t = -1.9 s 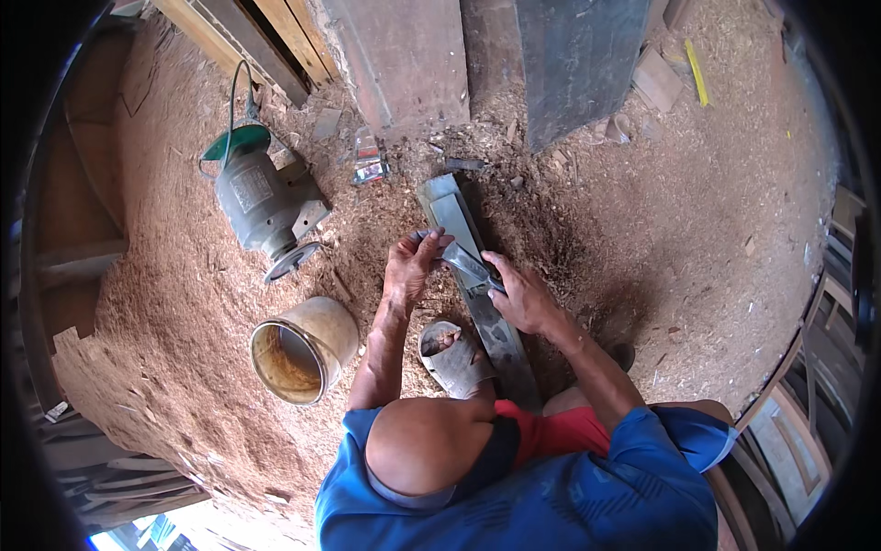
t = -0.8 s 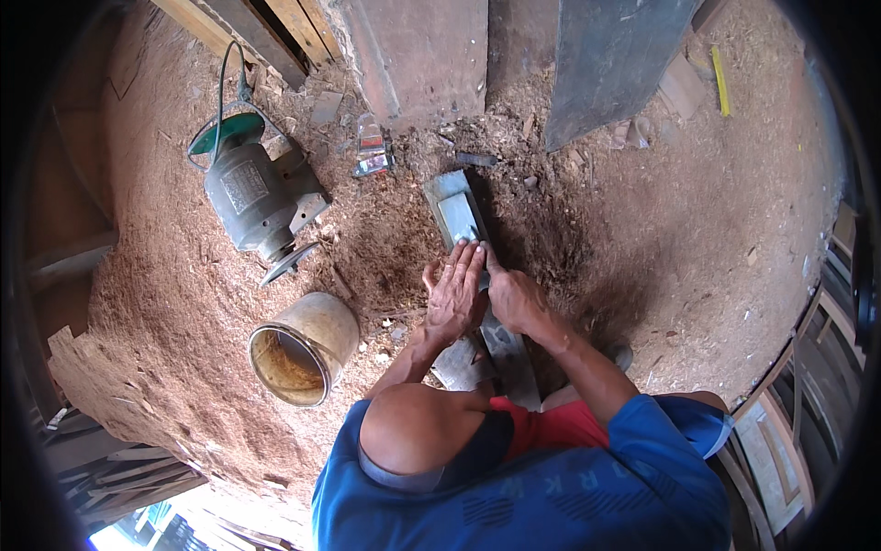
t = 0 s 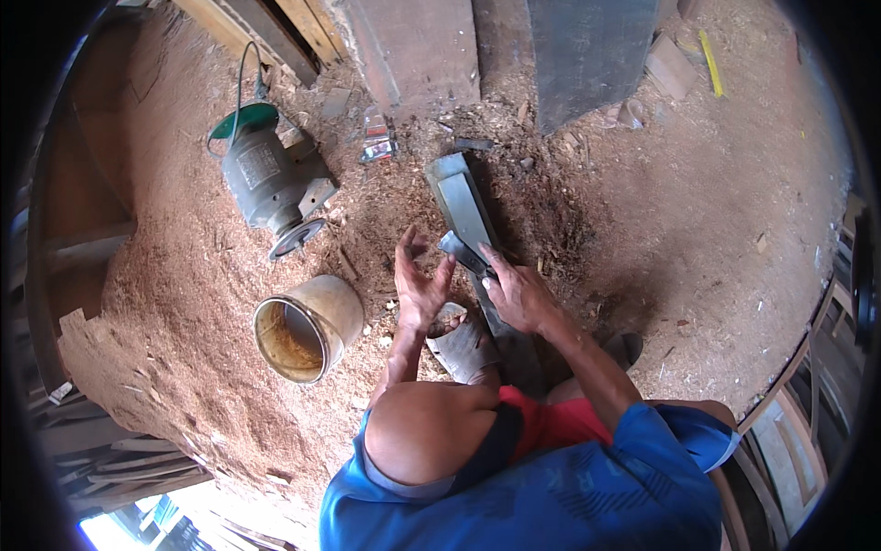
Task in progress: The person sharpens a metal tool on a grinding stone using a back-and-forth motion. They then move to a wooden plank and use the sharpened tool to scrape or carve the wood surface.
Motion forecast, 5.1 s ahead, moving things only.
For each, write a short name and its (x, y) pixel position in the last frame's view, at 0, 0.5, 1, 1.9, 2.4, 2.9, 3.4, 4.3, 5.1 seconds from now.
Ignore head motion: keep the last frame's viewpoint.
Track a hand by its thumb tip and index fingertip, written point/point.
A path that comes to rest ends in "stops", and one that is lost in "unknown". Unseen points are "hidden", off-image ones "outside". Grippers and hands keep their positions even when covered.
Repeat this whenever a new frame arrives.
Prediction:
metal chisel with dark handle: (485, 273) (486, 276) (474, 284) (468, 282) (472, 276) (478, 275) (483, 298) (482, 219) (487, 265)
left hand: (452, 257)/(412, 227) (424, 237)/(443, 231) (451, 245)/(449, 217) (440, 250)/(440, 221) (435, 250)/(441, 226) (442, 250)/(440, 230) (448, 255)/(446, 219) (444, 225)/(422, 191) (473, 281)/(473, 244)
right hand: (493, 284)/(487, 247) (493, 284)/(491, 258) (475, 283)/(463, 291) (469, 287)/(466, 295) (473, 284)/(472, 279) (483, 282)/(483, 265) (480, 297)/(460, 292) (486, 229)/(481, 188) (499, 283)/(490, 241)

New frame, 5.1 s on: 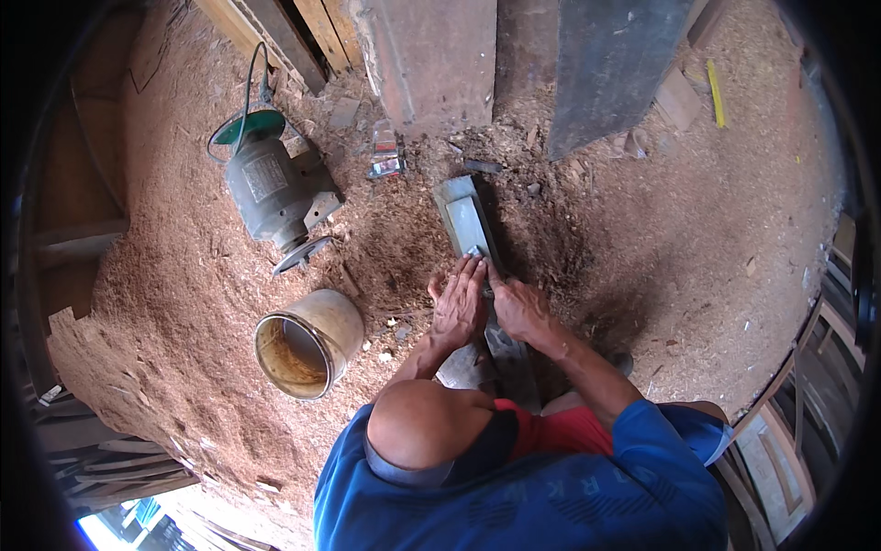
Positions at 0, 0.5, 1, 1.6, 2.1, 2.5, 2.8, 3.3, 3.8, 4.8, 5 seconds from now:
metal chisel with dark handle: (491, 284) (502, 276) (485, 273) (483, 238) (488, 215) (507, 251) (486, 239) (489, 275) (486, 295) (475, 307) (478, 306)
left hand: (477, 298)/(480, 262) (437, 276)/(419, 238) (473, 274)/(478, 240) (471, 230)/(470, 199) (470, 208)/(466, 174) (447, 244)/(429, 220) (477, 249)/(472, 202) (477, 288)/(479, 249) (460, 283)/(425, 248) (458, 267)/(457, 240) (461, 265)/(461, 242)
right hand: (502, 302)/(496, 261) (500, 272)/(493, 233) (487, 287)/(489, 259) (473, 240)/(474, 209) (474, 214)/(480, 180) (510, 260)/(503, 232) (492, 250)/(483, 219) (496, 296)/(492, 267) (491, 308)/(489, 270) (478, 309)/(470, 300) (481, 307)/(472, 301)

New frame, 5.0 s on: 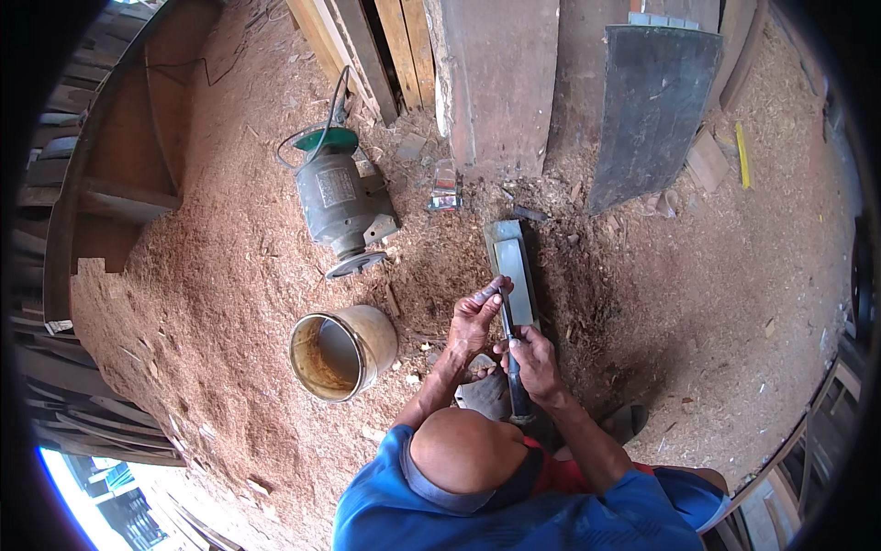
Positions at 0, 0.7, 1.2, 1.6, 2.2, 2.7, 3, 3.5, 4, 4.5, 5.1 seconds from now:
metal chisel with dark handle: (511, 340) (519, 346) (526, 347) (526, 291) (555, 273) (531, 300) (525, 315) (522, 322) (510, 331) (512, 330) (514, 337)
left hand: (500, 299)/(503, 279) (501, 305)/(489, 275) (504, 337)/(511, 301) (514, 275)/(520, 251) (499, 250)/(491, 221) (515, 305)/(519, 262) (481, 295)/(453, 268) (476, 275)/(489, 278) (487, 289)/(490, 265) (489, 288)/(486, 258) (482, 283)/(476, 265)
right hand: (513, 341)/(505, 335) (515, 353)/(511, 343) (529, 352)/(531, 321) (524, 295)/(526, 268) (551, 281)/(561, 250) (535, 311)/(527, 273) (537, 336)/(525, 297) (524, 336)/(530, 299) (507, 344)/(511, 324) (513, 340)/(515, 323) (514, 347)/(511, 331)

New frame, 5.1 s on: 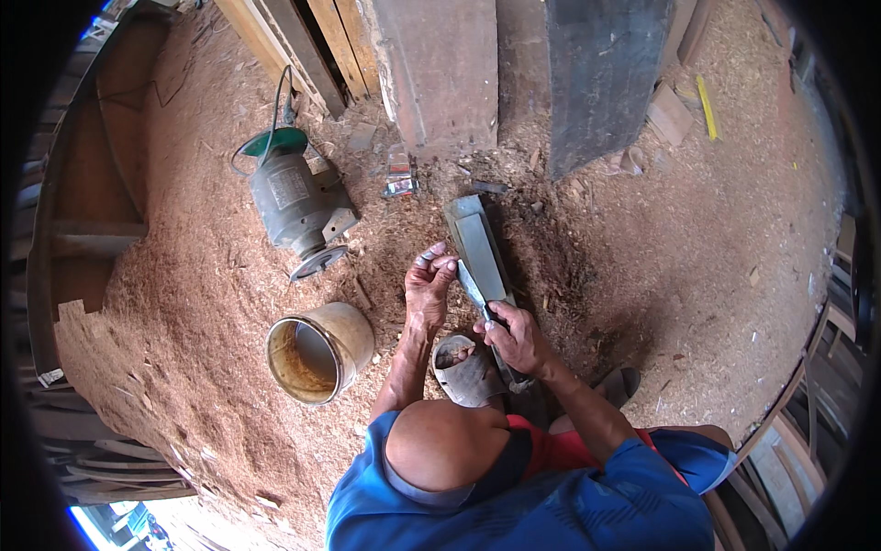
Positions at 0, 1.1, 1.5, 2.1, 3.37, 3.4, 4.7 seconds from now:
metal chisel with dark handle: (489, 314) (533, 309) (529, 284) (616, 291) outside outside (614, 227)
sharpening stone on long wooden base: (498, 303) (501, 311) (496, 295) (499, 209) (436, 35) (424, 27) (412, 13)
left hand: (449, 263)/(441, 245) (489, 308)/(475, 304) (483, 293)/(481, 289) (455, 218)/(464, 214) (422, 200)/(429, 188) (418, 198)/(423, 185) (320, 344)/(310, 343)
right hand: (490, 324)/(485, 308) (513, 319)/(524, 319) (508, 294)/(518, 295) (601, 273)/(600, 282) outside outside (622, 240)/(623, 228)

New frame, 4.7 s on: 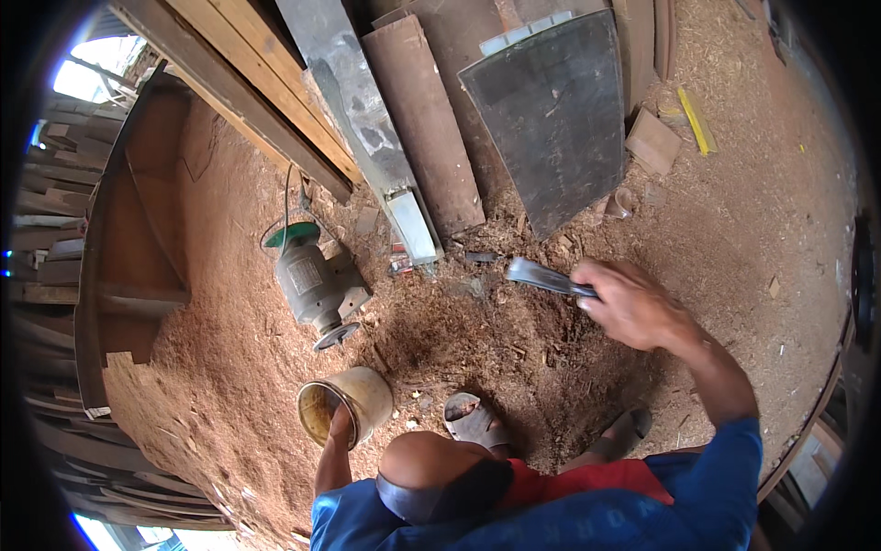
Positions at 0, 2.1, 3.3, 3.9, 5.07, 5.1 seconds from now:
metal chisel with dark handle: (578, 289) hidden hidden hidden (38, 377) (37, 371)
left hand: (349, 399)/(340, 398) outside (119, 534)/(123, 531) unknown

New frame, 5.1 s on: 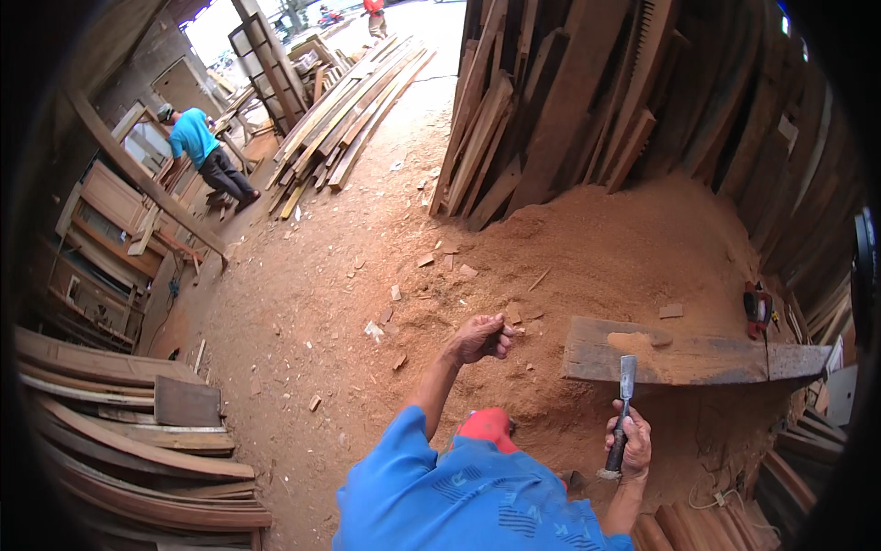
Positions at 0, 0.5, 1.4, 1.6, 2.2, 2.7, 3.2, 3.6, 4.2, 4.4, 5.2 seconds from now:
metal chisel with dark handle: (622, 415) (654, 450) (695, 464) (704, 438) (754, 450) (779, 448) (789, 441) (805, 436) (818, 400) stops
left hand: (496, 315)/(507, 330) (498, 442)/(485, 426) (686, 462)/(707, 453) (698, 435)/(705, 431) (751, 449)/(756, 450) (780, 442)/(781, 447) (807, 419)/(810, 421) (812, 373)/(813, 368) (822, 375)/(822, 368) (820, 381)/(818, 373) (820, 384)/(821, 385)
right hand: (627, 419)/(618, 405) (657, 454)/(652, 439) (718, 486)/(726, 480) (695, 496)/(695, 494) (660, 530)/(659, 529) (784, 461)/(776, 459) (787, 444)/(784, 449) (802, 433)/(800, 436) (816, 397)/(814, 400) stops

